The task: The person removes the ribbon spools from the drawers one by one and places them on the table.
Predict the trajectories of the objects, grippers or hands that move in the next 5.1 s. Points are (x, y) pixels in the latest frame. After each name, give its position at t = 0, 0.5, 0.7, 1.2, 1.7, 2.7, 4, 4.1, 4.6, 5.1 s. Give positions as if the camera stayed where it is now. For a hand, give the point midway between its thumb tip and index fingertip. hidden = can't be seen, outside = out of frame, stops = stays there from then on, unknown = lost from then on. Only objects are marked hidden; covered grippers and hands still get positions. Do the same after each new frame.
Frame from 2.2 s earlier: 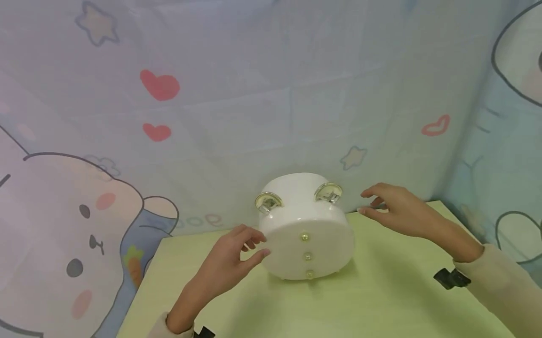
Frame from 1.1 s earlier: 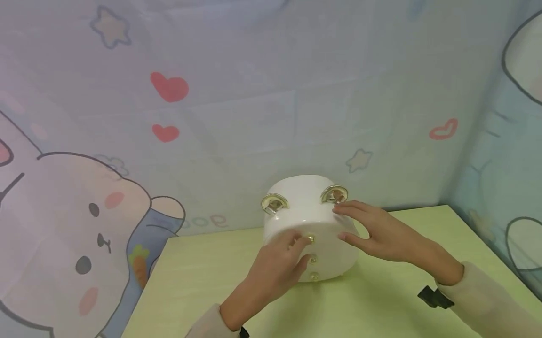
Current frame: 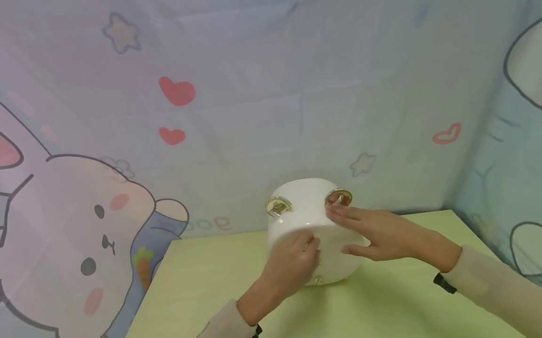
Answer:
white half-round drawer with gold knob: (314, 237) (314, 236) (314, 236) (316, 238) (318, 241) (321, 260) (323, 268) stops
dark green ribbon spool: hidden hidden hidden hidden (316, 228) (321, 249) (323, 261) stops
left hand: (312, 242) (310, 238) (310, 237) (312, 240) (313, 247) (320, 274) (324, 294) (324, 295) (326, 296) (333, 312)

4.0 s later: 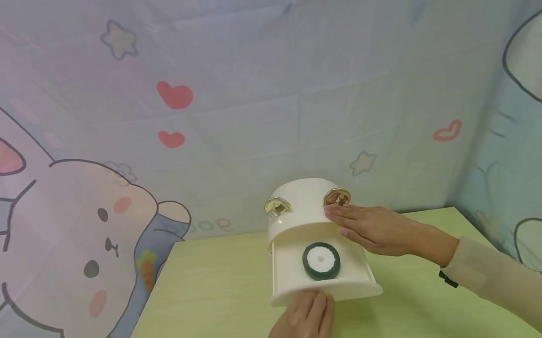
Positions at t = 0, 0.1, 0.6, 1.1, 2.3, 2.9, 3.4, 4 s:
left hand: (323, 293) (324, 294) (325, 295) (332, 312) (321, 258) (321, 253) (324, 257) (326, 261)

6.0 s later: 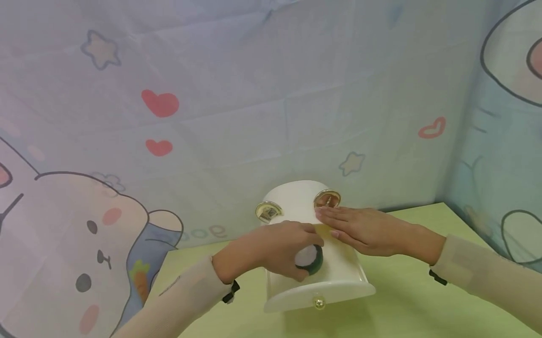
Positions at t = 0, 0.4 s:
dark green ribbon spool: (307, 257) (293, 256)
left hand: (310, 254) (297, 253)

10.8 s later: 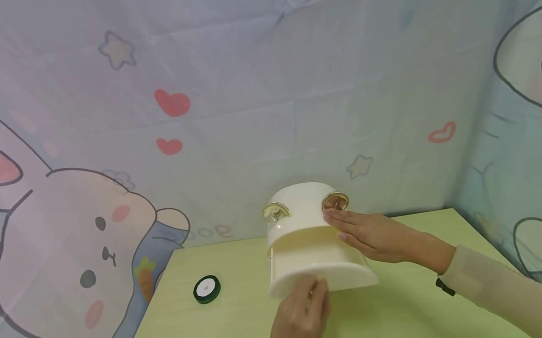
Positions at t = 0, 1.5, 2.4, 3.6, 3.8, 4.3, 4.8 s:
white half-round drawer with gold knob: (319, 264) (314, 241) stops
left hand: (319, 278) (311, 243) (310, 244) (317, 261) stops

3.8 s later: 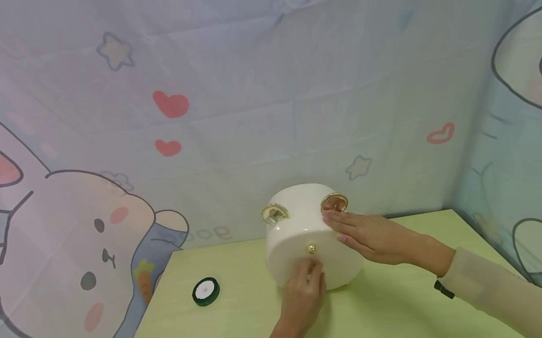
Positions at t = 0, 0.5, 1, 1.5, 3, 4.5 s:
white rectangular drawer with gold knob: (314, 269) (315, 268) (316, 269) (318, 273) (323, 293) (326, 299)
pink ribbon spool: hidden hidden hidden (315, 261) (320, 285) (323, 294)
left hand: (316, 263) (314, 262) (316, 265) (318, 276) (331, 319) (335, 330)

